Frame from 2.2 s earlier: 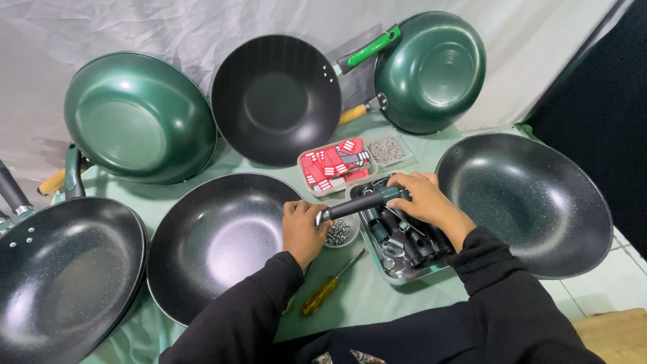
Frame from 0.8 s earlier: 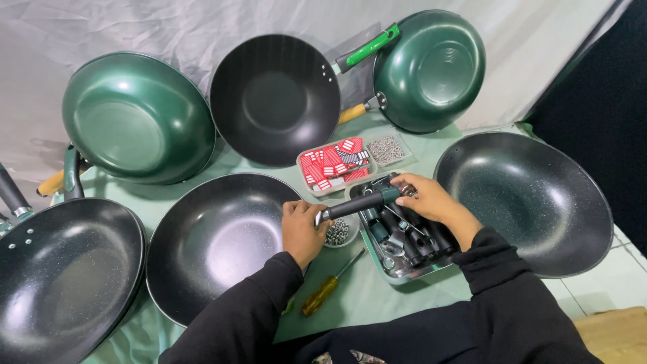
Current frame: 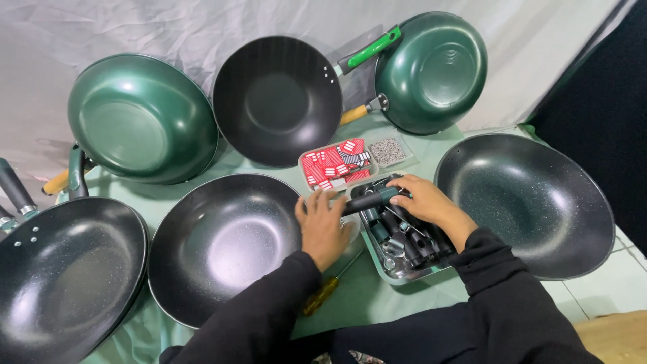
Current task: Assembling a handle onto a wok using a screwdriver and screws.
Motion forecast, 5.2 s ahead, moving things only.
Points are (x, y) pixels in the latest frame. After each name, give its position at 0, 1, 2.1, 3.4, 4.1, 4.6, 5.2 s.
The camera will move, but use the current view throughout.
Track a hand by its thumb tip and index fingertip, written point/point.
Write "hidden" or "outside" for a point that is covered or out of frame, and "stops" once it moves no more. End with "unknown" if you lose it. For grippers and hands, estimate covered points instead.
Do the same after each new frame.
left hand: (351, 225)/(346, 198) (386, 203)/(382, 186) stops
right hand: (390, 201)/(389, 186) (403, 185)/(400, 183) (402, 186)/(399, 190) (401, 183)/(396, 183) (401, 186)/(398, 183) (400, 185)/(398, 188) (402, 193)/(401, 185)

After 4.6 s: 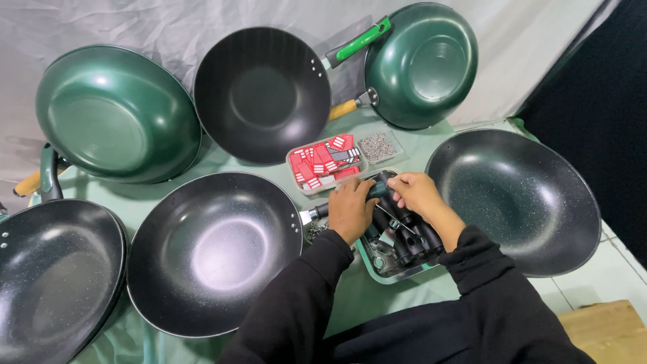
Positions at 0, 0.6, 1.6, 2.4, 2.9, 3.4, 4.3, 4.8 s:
left hand: (379, 200)/(373, 183) (379, 201)/(374, 184) (372, 211)/(371, 188) (306, 230)/(294, 211) (306, 231)/(301, 213) stops

